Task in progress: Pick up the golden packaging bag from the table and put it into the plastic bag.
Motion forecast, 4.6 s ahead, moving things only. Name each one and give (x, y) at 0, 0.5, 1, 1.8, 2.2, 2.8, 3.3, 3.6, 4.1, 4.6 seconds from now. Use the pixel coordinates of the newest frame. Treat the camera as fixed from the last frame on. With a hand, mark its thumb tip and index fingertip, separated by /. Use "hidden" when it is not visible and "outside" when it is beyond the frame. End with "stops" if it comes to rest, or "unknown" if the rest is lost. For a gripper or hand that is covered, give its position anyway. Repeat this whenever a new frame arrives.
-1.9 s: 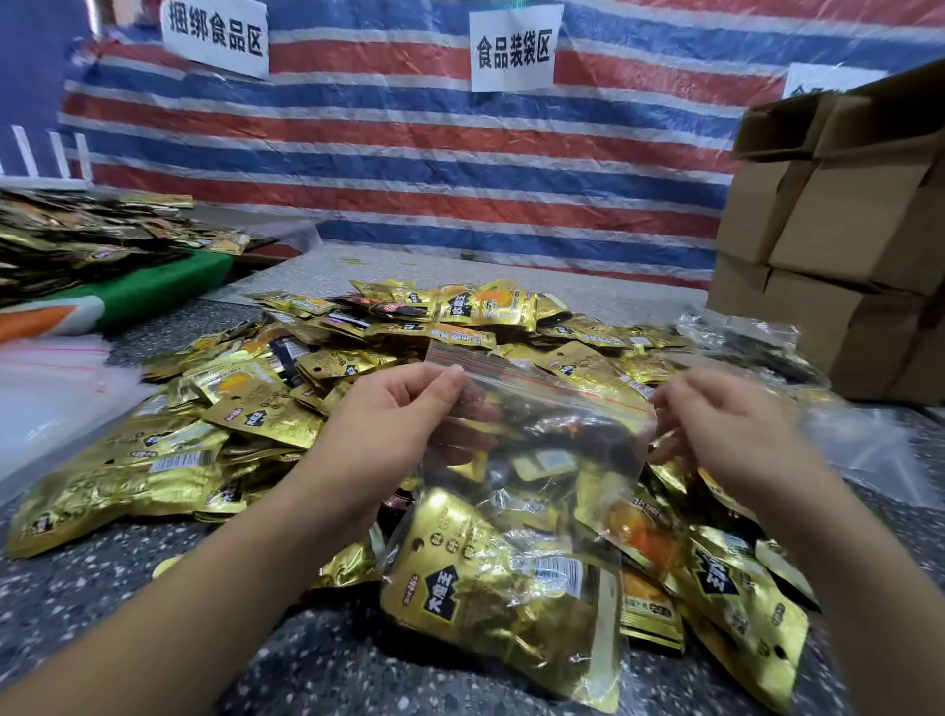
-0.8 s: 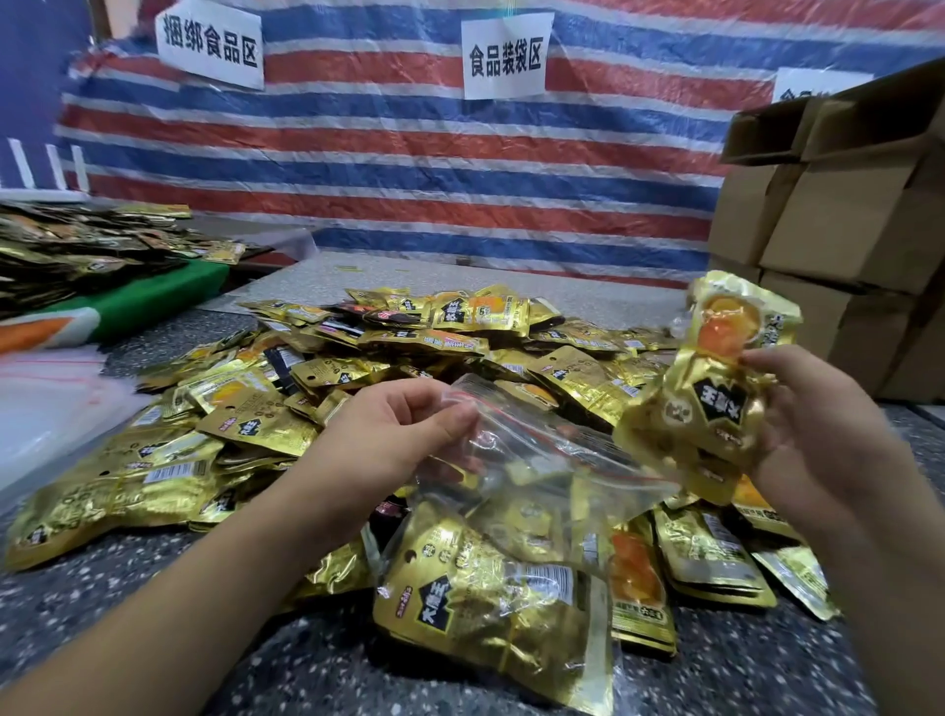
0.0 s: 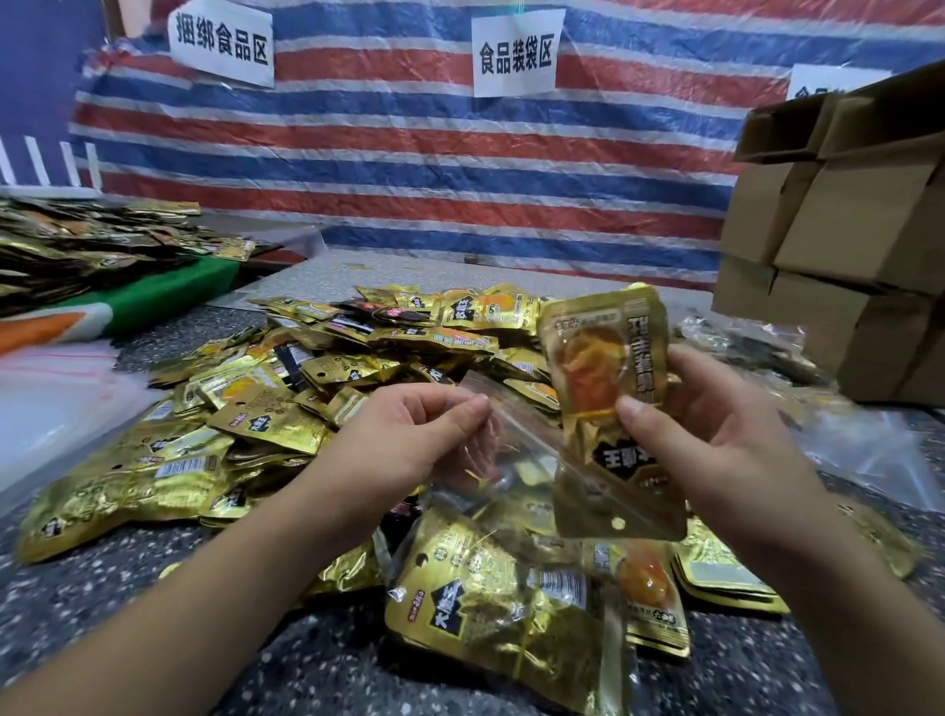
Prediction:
clear zip bag with gold packets: (514, 549) (507, 550) (507, 543) (500, 556) (502, 554) (503, 514) (535, 514) (566, 528) (586, 515) (549, 529)
gold snack packet bundle with orange picture: (613, 413) (572, 454) (563, 450) (546, 506) (538, 511) (509, 490) (531, 507) (565, 504) (587, 504) (546, 521)
left hand: (481, 409)/(497, 440) (481, 400)/(511, 438) (477, 390)/(512, 422) (485, 397)/(517, 414) (481, 385)/(511, 403) (428, 343)/(470, 364) (482, 379)/(491, 409) (525, 511)/(541, 467) (512, 404)/(554, 428) (478, 371)/(508, 393)
right hand: (609, 400)/(600, 367) (588, 440)/(566, 414) (567, 431)/(550, 404) (530, 472)/(519, 484) (518, 457)/(544, 488) (611, 420)/(577, 406) (640, 402)/(618, 401) (662, 393)/(651, 391) (696, 367)/(676, 364) (652, 391)/(627, 386)

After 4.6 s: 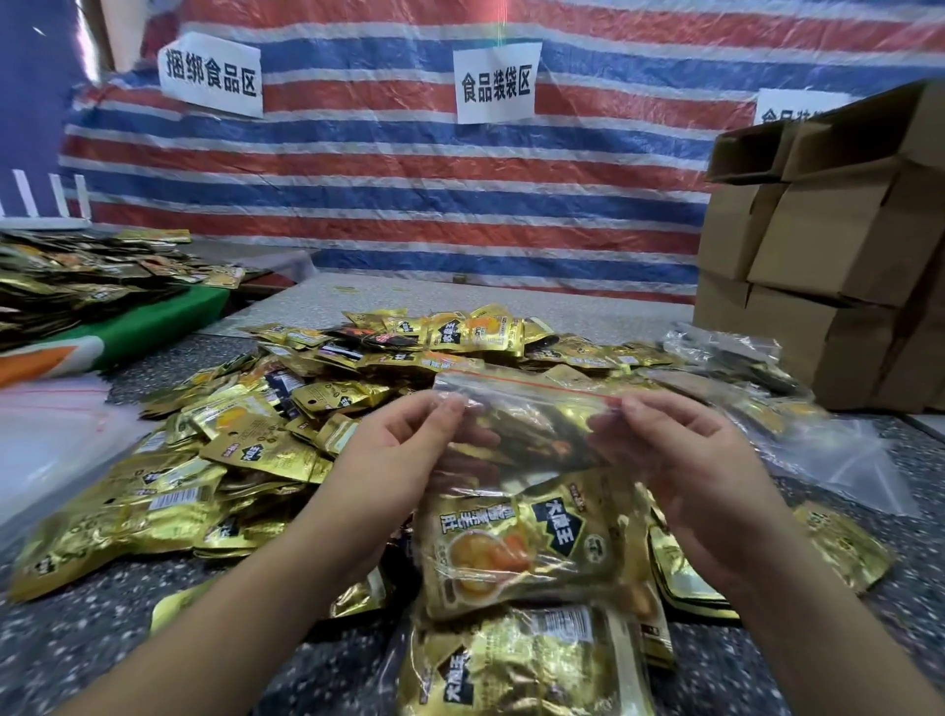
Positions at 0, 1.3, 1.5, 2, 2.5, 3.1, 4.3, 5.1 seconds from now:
clear zip bag with gold packets: (532, 546) (507, 597) (511, 599) (509, 587) stops
gold snack packet bundle with orange picture: (527, 539) (497, 554) stops
left hand: (460, 398)/(490, 417) (486, 470)/(472, 463) (484, 480)/(461, 469) (473, 425)/(484, 432) (477, 430)/(484, 433) (479, 431)/(486, 437) (476, 430)/(484, 439) (488, 436)/(493, 449)
right hand: (624, 411)/(601, 407) (478, 456)/(481, 459) (472, 464)/(473, 459) (478, 438)/(499, 421) (484, 437)/(484, 443) (479, 440)/(483, 449) (481, 438)/(481, 445) (485, 445)/(483, 455)

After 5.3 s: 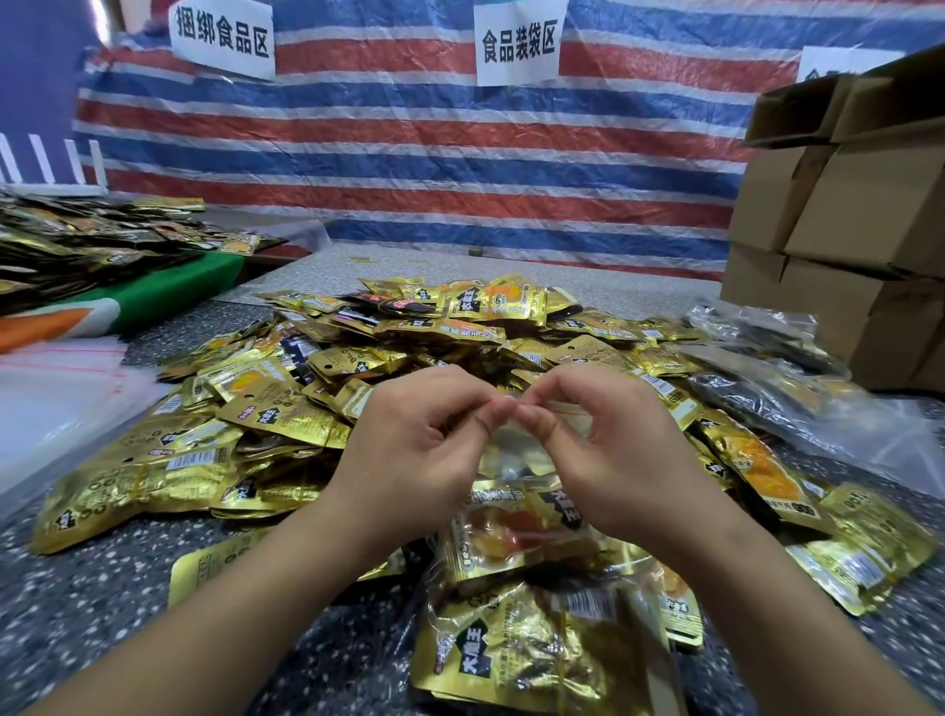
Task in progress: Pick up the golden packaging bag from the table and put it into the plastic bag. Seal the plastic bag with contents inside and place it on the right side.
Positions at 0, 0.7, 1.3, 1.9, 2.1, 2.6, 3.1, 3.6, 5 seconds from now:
clear zip bag with gold packets: (534, 564) (536, 536) (527, 529) (528, 520) (519, 503) (512, 489) (848, 281) (780, 357) (803, 364)
gold snack packet bundle with orange picture: (524, 528) (520, 532) (515, 532) (518, 531) (504, 528) (495, 496) (811, 262) (775, 358) hidden
left hand: (505, 401)/(517, 413) (456, 352)/(471, 356) (438, 326)/(457, 347) (446, 330)/(487, 374) (419, 318)/(469, 350) (330, 287)/(424, 315) (355, 298)/(425, 320) (400, 316)/(463, 351) (456, 340)/(449, 433)
right hand: (509, 412)/(513, 421) (586, 394)/(593, 408) (625, 385)/(633, 395) (616, 361)/(608, 383) (591, 408)/(546, 395) (543, 505)/(544, 493) (820, 277)/(782, 284) (786, 364)/(752, 374) (544, 443)/(570, 491)

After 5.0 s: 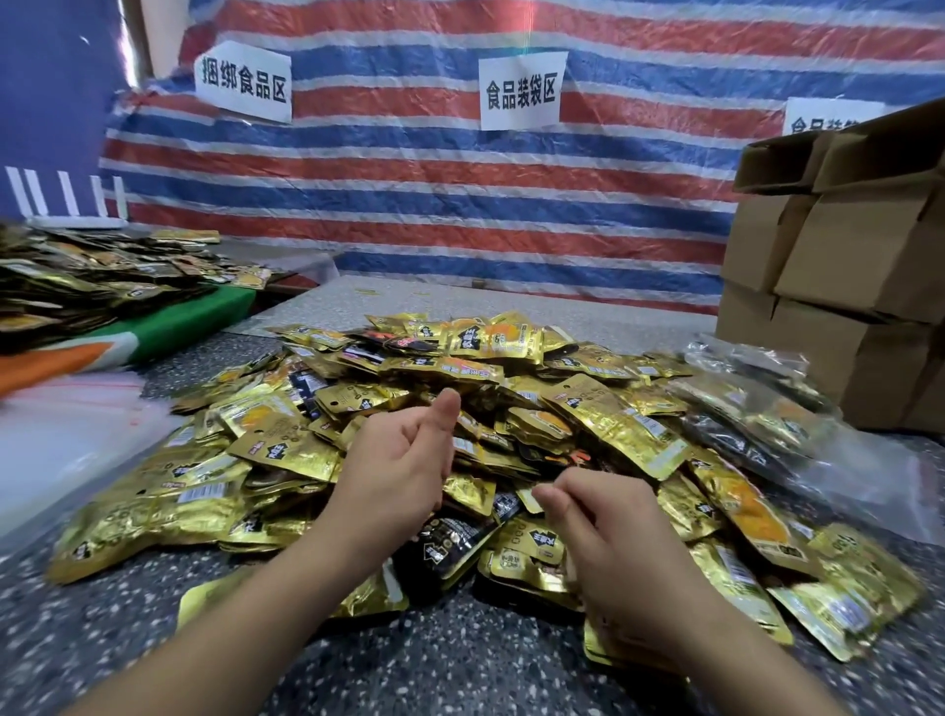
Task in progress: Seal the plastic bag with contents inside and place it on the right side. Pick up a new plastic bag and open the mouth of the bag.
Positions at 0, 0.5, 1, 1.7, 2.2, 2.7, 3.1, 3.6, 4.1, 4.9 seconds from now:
clear zip bag with red stripe: (71, 435) (71, 435) outside outside (479, 380) (602, 420) (590, 403) (670, 412) (605, 429) (594, 438)
left hand: (451, 389)/(444, 473) (226, 316)/(215, 310) (121, 415)/(88, 444) (97, 386)/(107, 416) (512, 377)/(527, 365) (582, 493)/(608, 464) (562, 443)/(517, 353) (541, 445)/(545, 435) (573, 484)/(560, 501) (559, 513)/(537, 518)
right hand: (533, 484)/(558, 530) (533, 505)/(543, 529) (528, 501)/(536, 528) (528, 500)/(534, 531) (577, 449)/(546, 472) (613, 437)/(576, 457) (632, 419)/(592, 414) (652, 399)/(661, 410) (553, 463)/(545, 466) (553, 505)/(553, 509)

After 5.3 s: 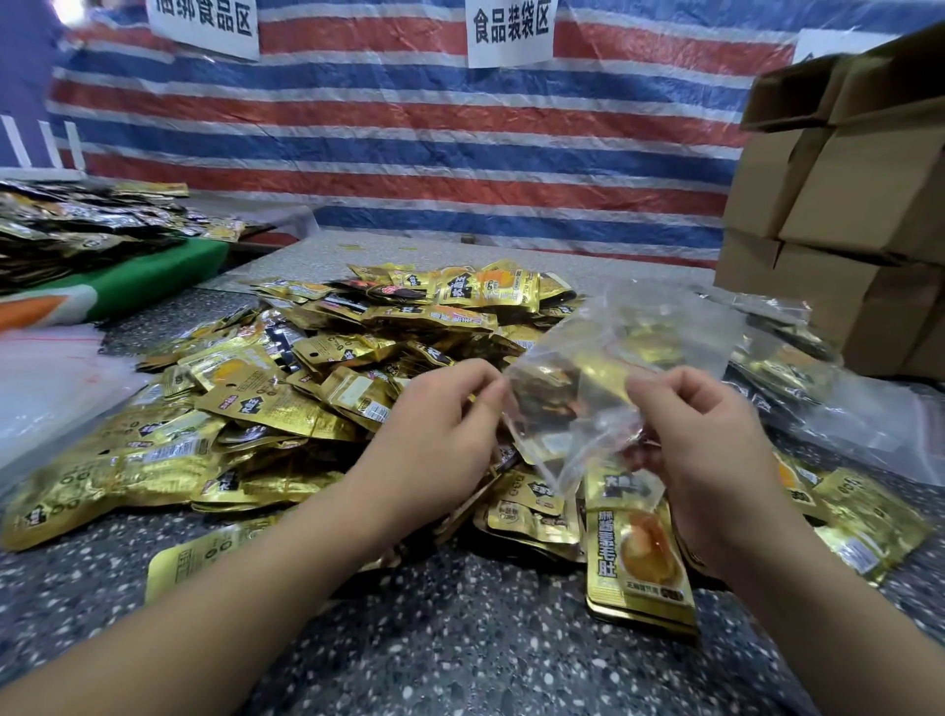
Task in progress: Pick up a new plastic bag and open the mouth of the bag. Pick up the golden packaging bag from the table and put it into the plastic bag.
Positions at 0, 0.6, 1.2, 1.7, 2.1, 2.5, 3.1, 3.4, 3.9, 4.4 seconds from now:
clear zip bag with red stripe: (620, 376) (643, 397) (610, 508) (589, 548) (591, 539) (587, 551) (586, 568) (575, 568) (566, 561) (553, 522)
gold snack packet bundle with barcode: (638, 347) (638, 347) (638, 347) (606, 357) (605, 345) (681, 249) (653, 294) (619, 352) (604, 384) (637, 363)
left hand: (507, 382)/(517, 414) (605, 492)/(578, 491) (502, 331)/(459, 427) (511, 396)/(467, 449) (511, 406)/(490, 448) (511, 418)/(496, 450) (517, 416)/(503, 447) (513, 403)/(503, 438) (507, 403)/(504, 433) (500, 361)/(527, 391)
right hand: (609, 382)/(637, 417) (640, 401)/(645, 419) (666, 354)/(622, 404) (617, 357)/(642, 338) (598, 380)/(631, 350) (676, 258)/(647, 261) (647, 347)/(637, 304) (626, 402)/(611, 343) (602, 430)/(586, 365) (635, 396)/(617, 342)

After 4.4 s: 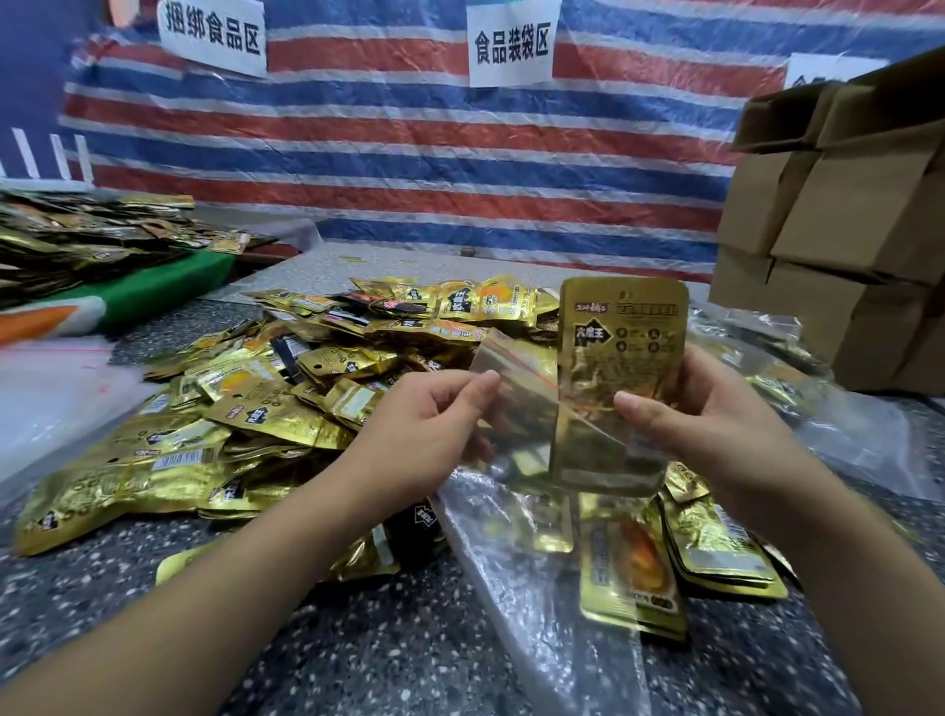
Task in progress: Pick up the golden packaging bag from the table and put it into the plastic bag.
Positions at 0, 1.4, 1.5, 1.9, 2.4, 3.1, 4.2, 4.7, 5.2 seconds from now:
clear zip bag with red stripe: (546, 531) (541, 586) (536, 588) (515, 548) (520, 504) (527, 471) (536, 528) (537, 528) (535, 537)
gold snack packet bundle with barcode: (617, 384) (578, 528) (570, 545) (526, 504) (511, 485) (507, 581) (505, 613) stops
gold snack packet bundle: (560, 362) (560, 362) (560, 362) (560, 362) hidden hidden (554, 361) (539, 353) (540, 344)
left hand: (497, 377)/(523, 405) (533, 410)/(531, 463) (541, 417)/(517, 469) (486, 364)/(484, 415) (453, 331)/(490, 355) (455, 321)/(485, 342) (510, 420)/(517, 438) (512, 417)/(516, 439) (511, 422)/(514, 448)
right hand: (625, 411)/(609, 359) (568, 522)/(528, 483) (553, 534)/(527, 507) (559, 446)/(556, 461) (610, 374)/(586, 376) (592, 392)/(576, 418) (597, 394)/(572, 351) (578, 370)/(527, 339) (568, 362)/(544, 332)

